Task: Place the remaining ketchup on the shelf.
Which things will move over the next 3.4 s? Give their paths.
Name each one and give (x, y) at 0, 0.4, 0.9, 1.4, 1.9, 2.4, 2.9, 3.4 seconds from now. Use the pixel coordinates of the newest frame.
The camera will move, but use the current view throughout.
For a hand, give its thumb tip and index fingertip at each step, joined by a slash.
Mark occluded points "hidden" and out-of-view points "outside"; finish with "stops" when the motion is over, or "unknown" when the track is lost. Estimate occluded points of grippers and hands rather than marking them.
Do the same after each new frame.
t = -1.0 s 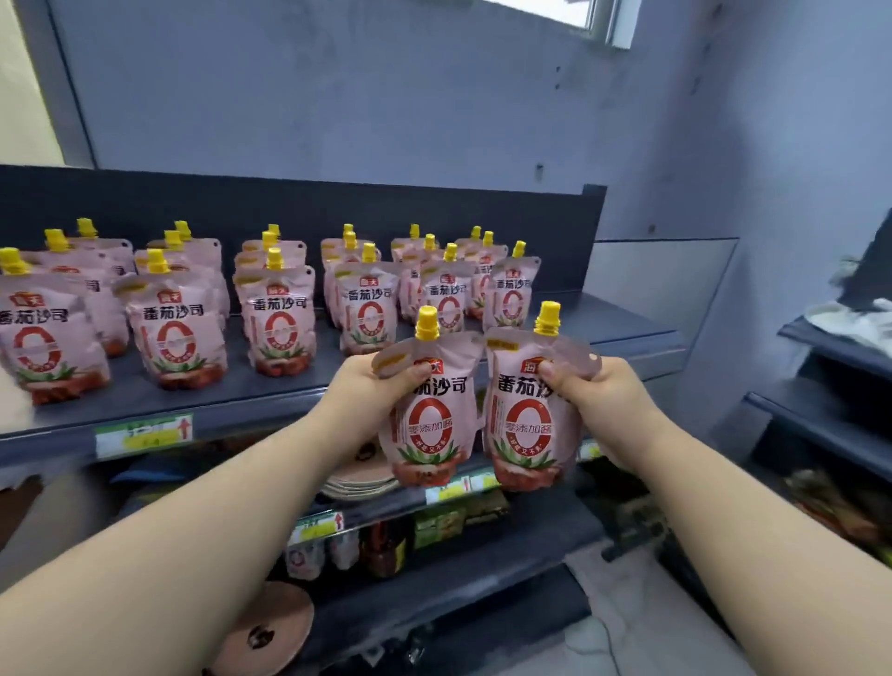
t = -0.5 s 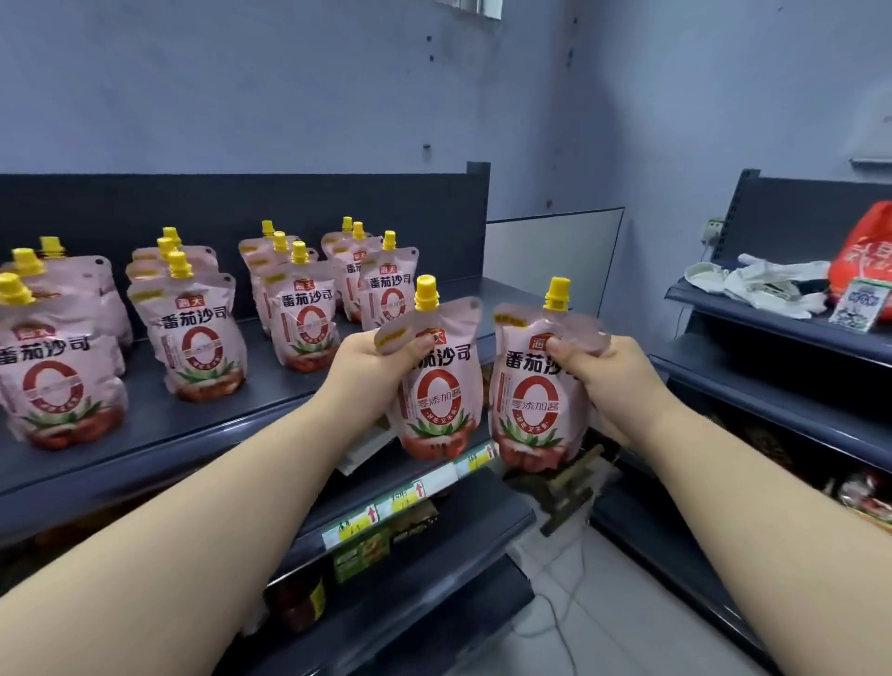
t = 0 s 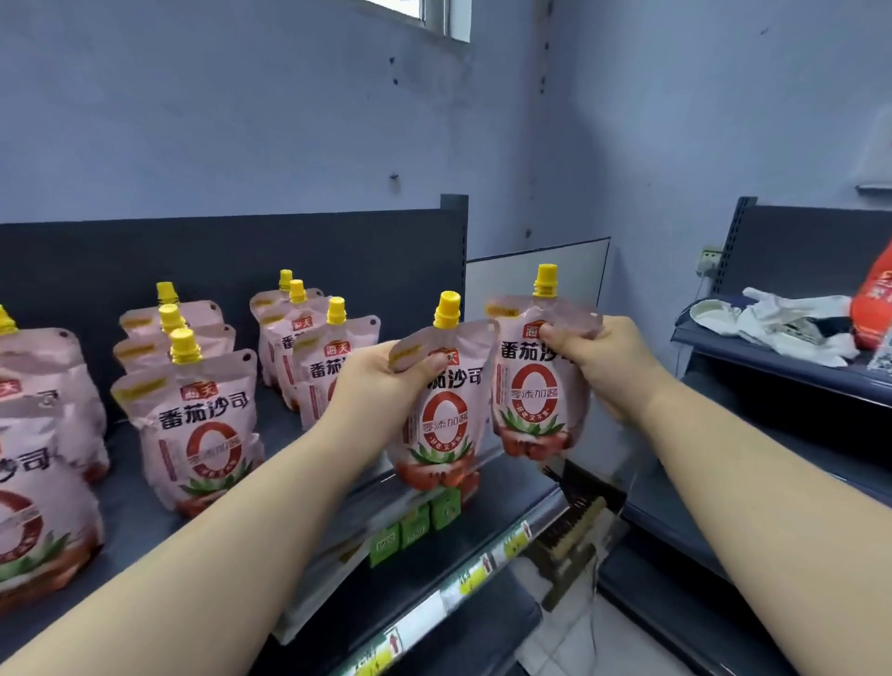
pink ketchup pouch with yellow cap: (443, 399) (469, 380) (465, 329) (417, 321) (411, 311) (409, 325) stops
pink ketchup pouch with yellow cap: (539, 371) (498, 318) (433, 290) (383, 294) (382, 296) (386, 290) (384, 291) (399, 280)
left hand: (442, 352)/(447, 360) (470, 333)/(466, 338) (441, 296)/(459, 289) (392, 284)/(400, 276) (391, 278)/(388, 270) (393, 291)/(392, 287) (389, 294)/(381, 292) (384, 292)/(382, 292)
right hand: (537, 329)/(534, 331) (486, 290)/(488, 285) (424, 270)/(435, 272) (377, 271)/(383, 275) (374, 287)/(391, 298) (378, 295)/(401, 294) (376, 287)/(377, 285) (412, 300)/(403, 291)

